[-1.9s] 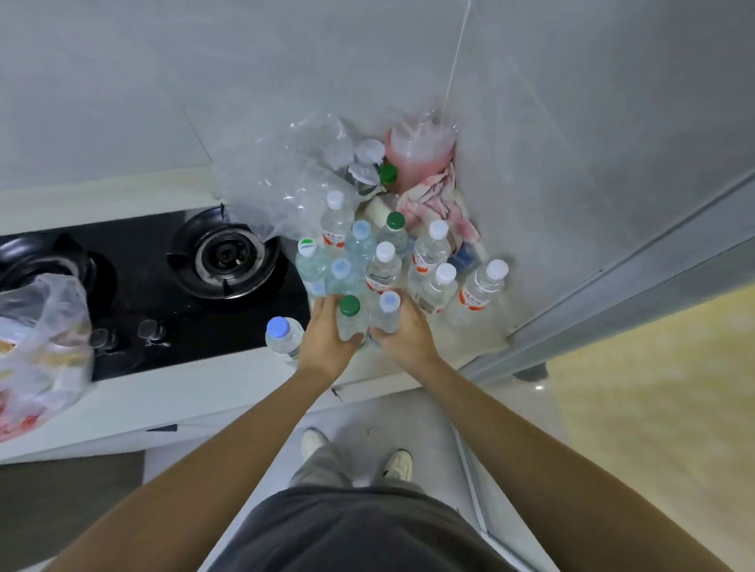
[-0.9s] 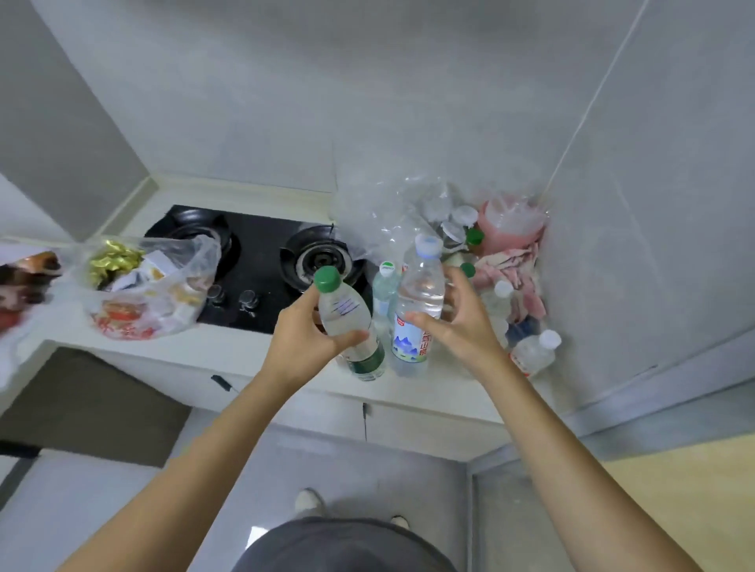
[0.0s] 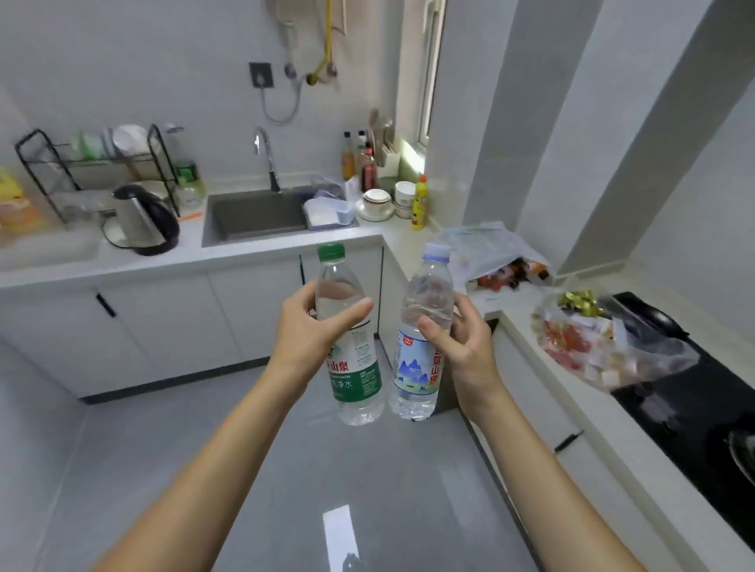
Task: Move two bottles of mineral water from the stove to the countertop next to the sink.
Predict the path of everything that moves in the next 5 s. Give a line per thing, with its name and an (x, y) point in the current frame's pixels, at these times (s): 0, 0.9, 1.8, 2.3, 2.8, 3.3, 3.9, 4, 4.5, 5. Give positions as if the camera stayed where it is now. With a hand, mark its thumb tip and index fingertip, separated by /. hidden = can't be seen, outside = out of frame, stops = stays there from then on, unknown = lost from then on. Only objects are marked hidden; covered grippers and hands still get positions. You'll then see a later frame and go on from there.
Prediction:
green-capped water bottle with green label: (348, 336) (40, 241) outside (15, 180) (41, 194) (50, 200) (46, 190) stops
water bottle with blue mountain label: (422, 334) (103, 219) (23, 166) (51, 182) (76, 200) (69, 194) stops
left hand: (368, 303)/(351, 295) (42, 211)/(25, 221) outside (24, 171)/(5, 176) (56, 196)/(30, 191) (57, 198)/(57, 189) (57, 188)/(51, 182) (53, 189)/(54, 183) (56, 188)/(52, 182) (54, 184)/(46, 179)
right hand: (420, 321)/(428, 298) (86, 208)/(90, 197) (12, 165)/(19, 152) (39, 183)/(53, 173) (66, 206)/(79, 191) (63, 189)/(73, 183) stops

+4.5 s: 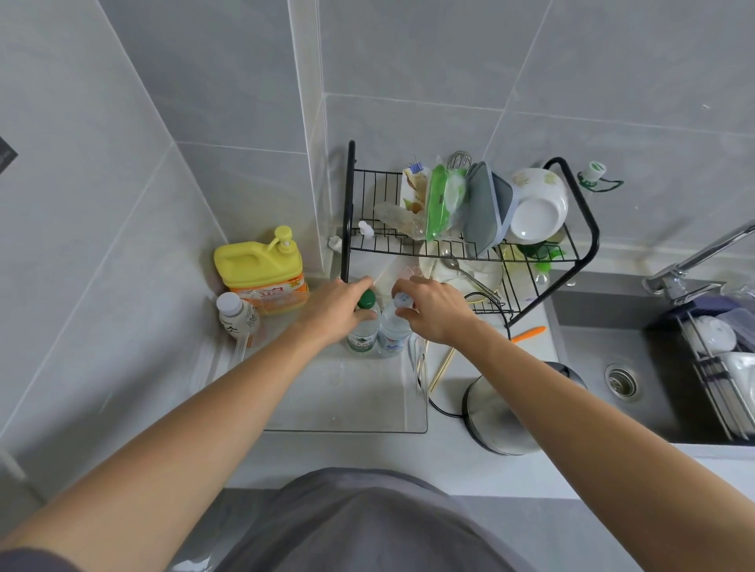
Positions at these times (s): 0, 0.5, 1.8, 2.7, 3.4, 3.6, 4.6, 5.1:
left hand: (376, 311)/(366, 293) (379, 308)/(363, 290) outside unknown

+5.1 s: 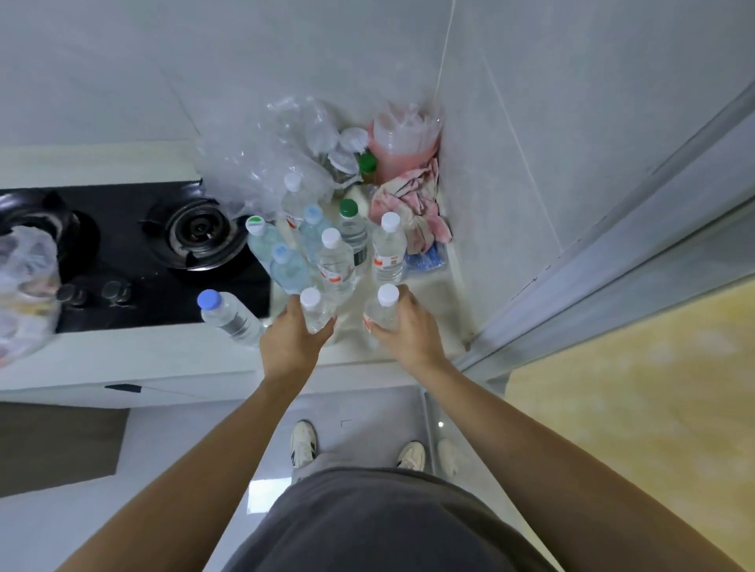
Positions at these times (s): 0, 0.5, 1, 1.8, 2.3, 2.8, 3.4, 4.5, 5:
white-capped water bottle with red and white label: (315, 311) (314, 318) (318, 321) (160, 321) outside hidden hidden hidden hidden
white-capped water bottle with red and white label: (381, 313) (379, 324) (374, 326) (288, 273) outside hidden hidden hidden hidden
left hand: (335, 313)/(302, 308) (335, 339)/(315, 306) (328, 353)/(321, 317) (223, 361)/(201, 320) outside unknown
right hand: (366, 319)/(393, 301) (361, 350)/(380, 312) (348, 349)/(372, 320) (261, 331)/(266, 291) outside unknown

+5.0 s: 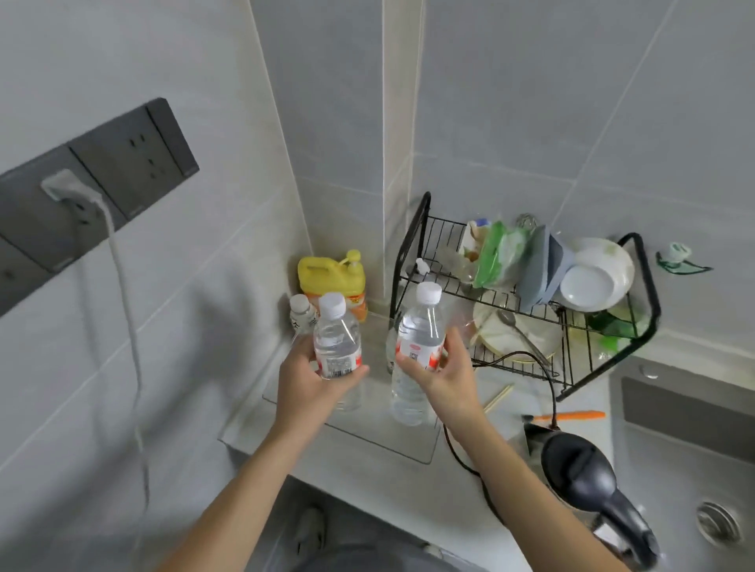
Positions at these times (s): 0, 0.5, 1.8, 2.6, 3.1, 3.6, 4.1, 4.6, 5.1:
white-capped water bottle with red and white label: (339, 351) (354, 362) (357, 357) (325, 346) (326, 345) (331, 333) (337, 334) (340, 331) (343, 327)
white-capped water bottle with red and white label: (418, 351) (403, 387) (395, 385) (363, 354) (364, 350) (364, 339) (368, 340) stops
left hand: (368, 371)/(343, 341) (371, 386)/(355, 355) (362, 331)/(349, 321) (339, 324)/(338, 316) (341, 323)/(337, 312) (330, 321)/(341, 320) (344, 320)/(340, 309) stops
right hand: (397, 359)/(419, 338) (378, 394)/(405, 379) (391, 377)/(404, 365) (362, 338)/(371, 323) (362, 331)/(364, 318) (373, 326)/(363, 314) (372, 326)/(368, 310) stops

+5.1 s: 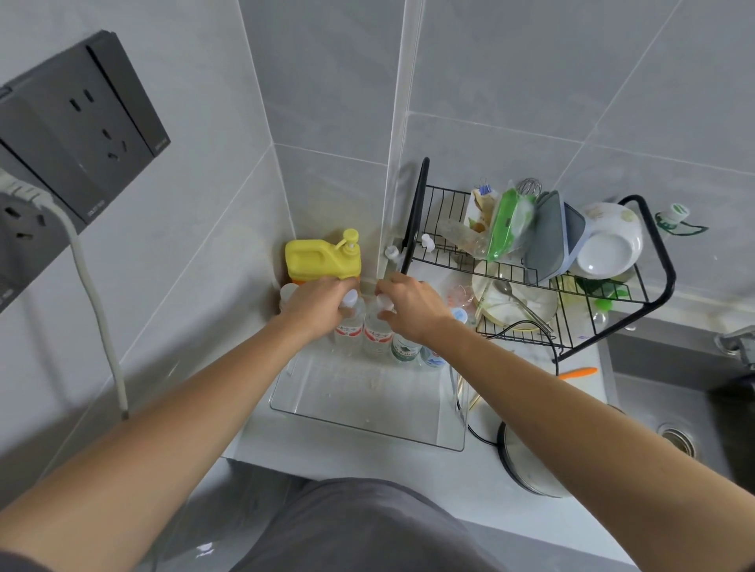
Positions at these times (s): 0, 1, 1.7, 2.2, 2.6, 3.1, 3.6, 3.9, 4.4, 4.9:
left hand: (349, 313)/(350, 296) (737, 447)/outside unknown
right hand: (382, 316)/(377, 293) outside unknown

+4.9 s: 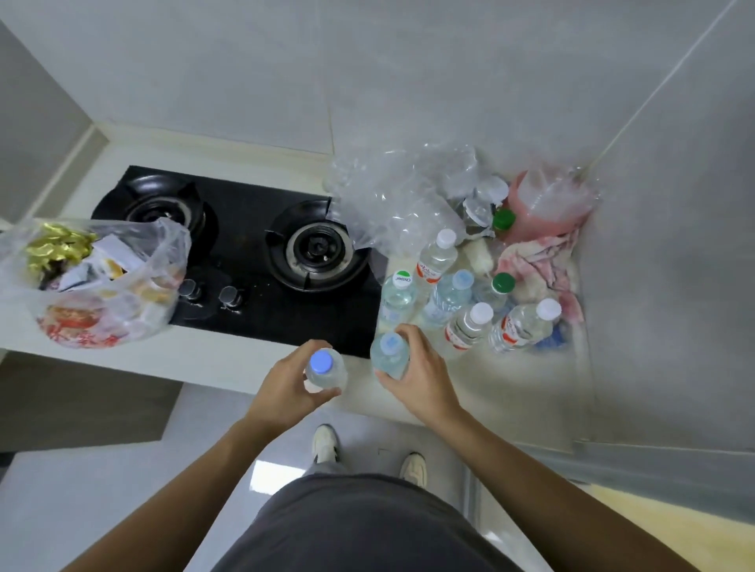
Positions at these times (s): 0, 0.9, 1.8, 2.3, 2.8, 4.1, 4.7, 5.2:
blue-capped water bottle with white label: (326, 372) (273, 351) outside hidden hidden hidden hidden hidden
pale blue tinted water bottle: (390, 355) (351, 318) outside hidden hidden hidden hidden hidden
left hand: (341, 395)/(333, 356) (299, 367)/(287, 349) unknown
right hand: (379, 375)/(395, 338) (339, 323)/(338, 305) unknown

